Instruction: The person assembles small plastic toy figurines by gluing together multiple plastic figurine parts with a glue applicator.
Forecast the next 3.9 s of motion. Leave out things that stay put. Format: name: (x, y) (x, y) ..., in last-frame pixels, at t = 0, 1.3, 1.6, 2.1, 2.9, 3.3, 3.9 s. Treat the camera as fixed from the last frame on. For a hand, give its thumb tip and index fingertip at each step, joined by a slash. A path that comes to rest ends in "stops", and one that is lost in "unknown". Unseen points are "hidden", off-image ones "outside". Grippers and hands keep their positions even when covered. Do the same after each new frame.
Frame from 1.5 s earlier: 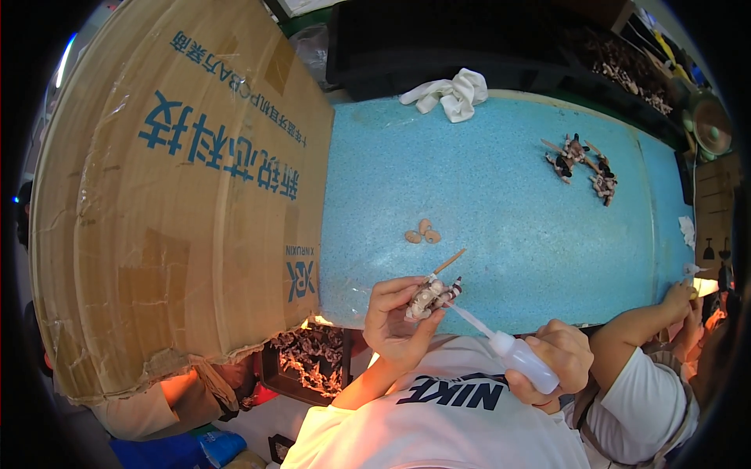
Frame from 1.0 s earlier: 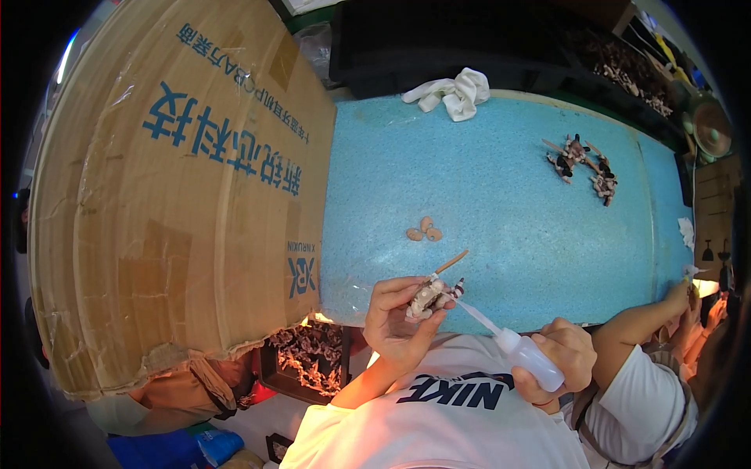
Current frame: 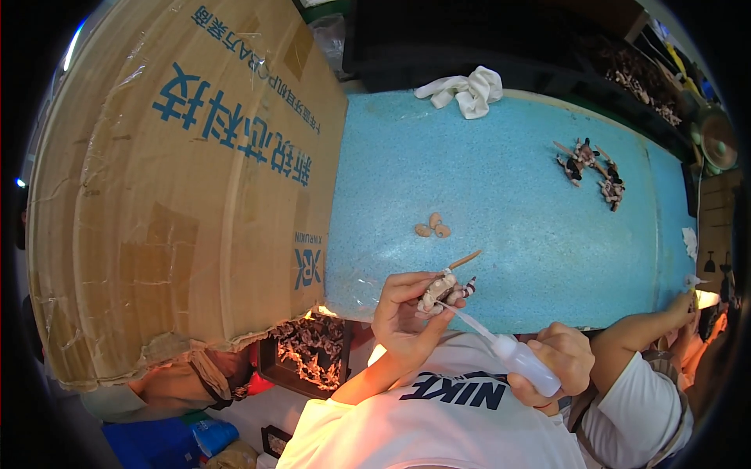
toy figurine with sword: (441, 293) (435, 292) (401, 268) (370, 258) (410, 263) (418, 273) (422, 276)
translucent glue bottle: (526, 365) (531, 350) (568, 268) (508, 207) stops
tan oval plastic part: (442, 231) (442, 231) (442, 231) (442, 231) (459, 267) (437, 280) (435, 281)
left hand: (450, 311)/(429, 286) (447, 309)/(424, 286) (411, 285)/(391, 265) (374, 273)/(361, 253) (412, 280)/(390, 257) (415, 284)/(401, 268) (414, 288)/(406, 272)
right hand: (495, 376)/(530, 351) (508, 364)/(538, 336) (550, 286)/(559, 261) (517, 220)/(527, 206) (469, 266)/(464, 251) (448, 284)/(440, 269) (445, 284)/(447, 272)

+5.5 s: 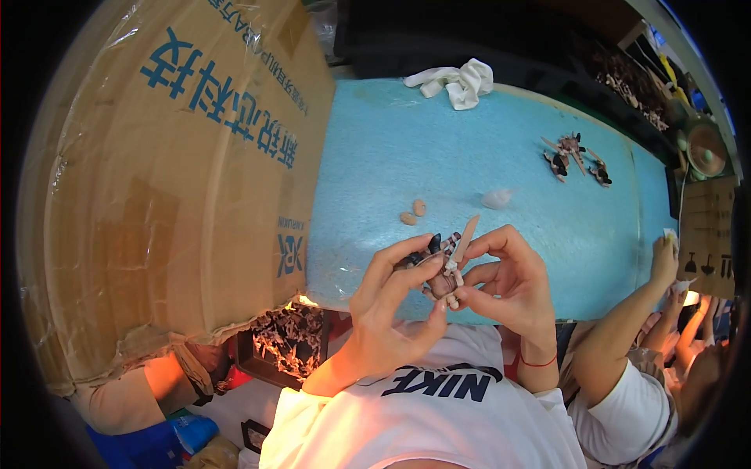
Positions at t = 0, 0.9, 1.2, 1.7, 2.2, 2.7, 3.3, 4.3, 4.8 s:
toy figurine with sword: (442, 272) (446, 265) (446, 262) (450, 262) (452, 272) (460, 274) (451, 282) (470, 280) (485, 274)
left hand: (435, 296)/(435, 260) (439, 292)/(441, 251) (439, 286)/(439, 245) (410, 261)/(461, 250) (415, 270)/(462, 256) (458, 301)/(458, 250) (459, 306)/(457, 255) (463, 303)/(476, 251) (476, 298)/(492, 248)
right hand: (461, 289)/(469, 257) (464, 283)/(471, 244) (462, 281)/(467, 241) (457, 282)/(471, 247) (463, 289)/(473, 258) (475, 303)/(492, 242) (464, 303)/(479, 242) (477, 297)/(525, 221) (494, 292)/(540, 211)

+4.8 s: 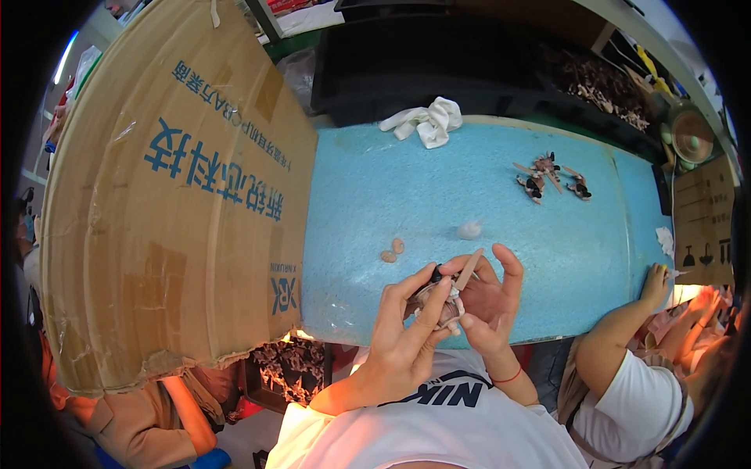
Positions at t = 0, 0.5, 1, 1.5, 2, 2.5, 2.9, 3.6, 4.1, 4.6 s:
toy figurine with sword: (446, 305) (436, 299) (424, 297) (435, 312) (436, 314) (417, 300) (398, 277) (358, 162) stops
left hand: (441, 326)/(448, 282) (441, 319)/(440, 276) (403, 311)/(427, 273) (392, 302)/(441, 289) (398, 291)/(440, 294) (408, 310)/(426, 283) (406, 292)/(391, 254) (361, 160)/(353, 154) (348, 215)/(334, 191) (369, 264)/(362, 240)
right hand: (458, 320)/(495, 242) (450, 314)/(485, 239) (443, 324)/(496, 242) (444, 332)/(467, 290) (443, 333)/(465, 294) (469, 315)/(488, 280) (480, 300)/(491, 272) (476, 294)/(477, 273) (536, 240)/(542, 222) (525, 208)/(537, 181)

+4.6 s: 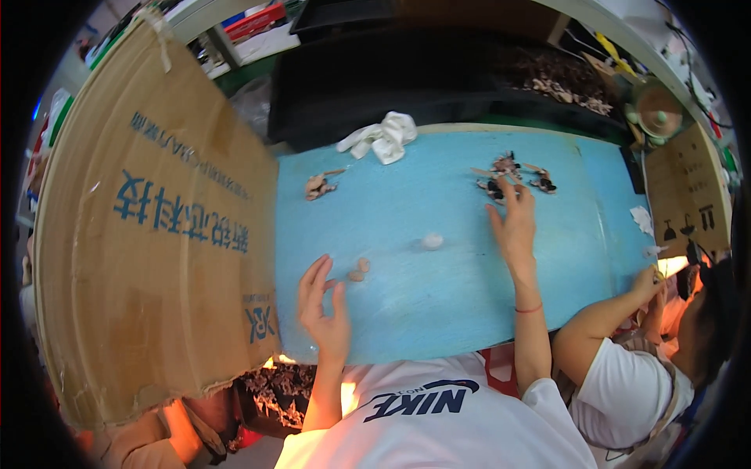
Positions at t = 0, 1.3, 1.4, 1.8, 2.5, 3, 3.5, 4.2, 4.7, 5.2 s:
translucent glue bottle: (432, 242) (432, 242) (432, 242) (451, 247) (470, 350) (453, 363) (454, 366) (464, 364) (459, 369) (466, 368)
toy figurine with sword: (493, 190) (411, 306) (398, 308) (383, 307) (387, 308) (381, 315) (382, 316) (381, 318) stops
left hand: (340, 285)/(330, 262) (399, 312)/(417, 299) (384, 315)/(401, 303) (375, 313)/(384, 297) (389, 324)/(369, 295) (381, 327)/(361, 301) (383, 328)/(364, 302) (385, 331)/(366, 304) stops
right hand: (492, 211)/(500, 184) (465, 284)/(466, 269) (462, 261)/(469, 238) (445, 255)/(452, 239) (458, 361)/(485, 334) (438, 376)/(464, 349) (440, 379)/(465, 351) (448, 381)/(477, 350) (440, 386)/(467, 357) (443, 388)/(469, 358)

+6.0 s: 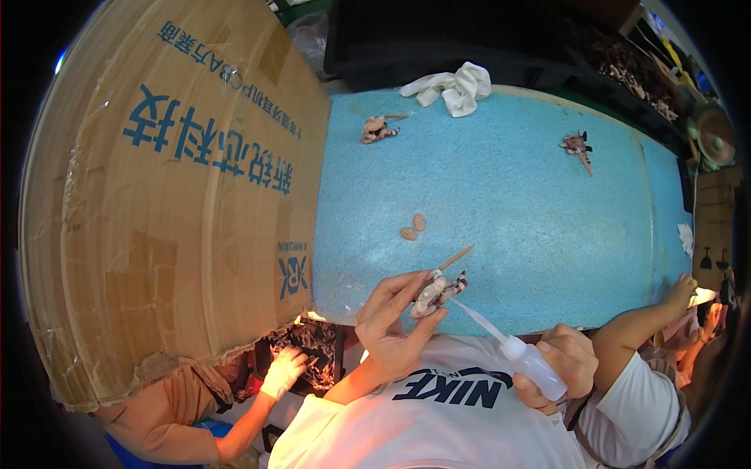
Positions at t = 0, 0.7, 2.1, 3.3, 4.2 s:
translucent glue bottle: (533, 367) (518, 371) (535, 363) (505, 199) (505, 199)
tan oval plastic part: (419, 222) (419, 222) (419, 222) hidden (464, 281)
toy figurine with sword: (435, 294) (436, 295) (433, 299) (365, 264) (408, 266)
left hand: (441, 313)/(424, 276) (442, 314)/(426, 276) (440, 320)/(427, 281) (373, 283)/(360, 256) (409, 279)/(394, 256)
right hand: (497, 379)/(537, 350) (490, 384)/(526, 355) (497, 378)/(538, 347) (434, 235)/(419, 223) (474, 280)/(467, 265)

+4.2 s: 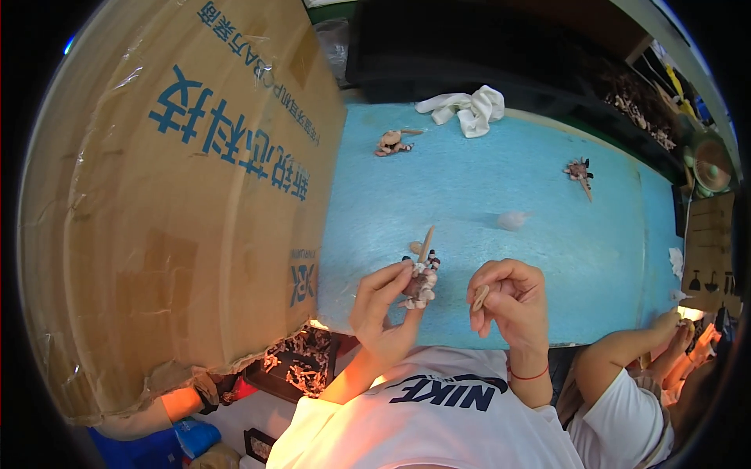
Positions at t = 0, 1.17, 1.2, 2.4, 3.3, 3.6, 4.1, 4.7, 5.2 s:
tan oval plastic part: (480, 298) (448, 302) (448, 303) hidden hidden hidden (448, 292) hidden hidden
toy figurine with sword: (419, 281) (430, 294) (430, 295) (450, 297) (461, 293) (458, 288) (463, 288) (467, 304) (468, 311)
left hand: (418, 293)/(407, 271) (409, 300)/(419, 279) (408, 300)/(418, 279) (441, 321)/(446, 281) (456, 320)/(459, 272) (449, 316)/(448, 257) (428, 295)/(464, 270) (430, 303)/(471, 288) (469, 335)/(467, 284)
right hand: (485, 297)/(478, 283) (455, 305)/(454, 299) (455, 306)/(454, 299) (470, 316)/(468, 292) (476, 314)/(482, 264) (474, 308)/(479, 259) (482, 300)/(503, 255) (471, 317)/(482, 283) (479, 336)/(486, 289)

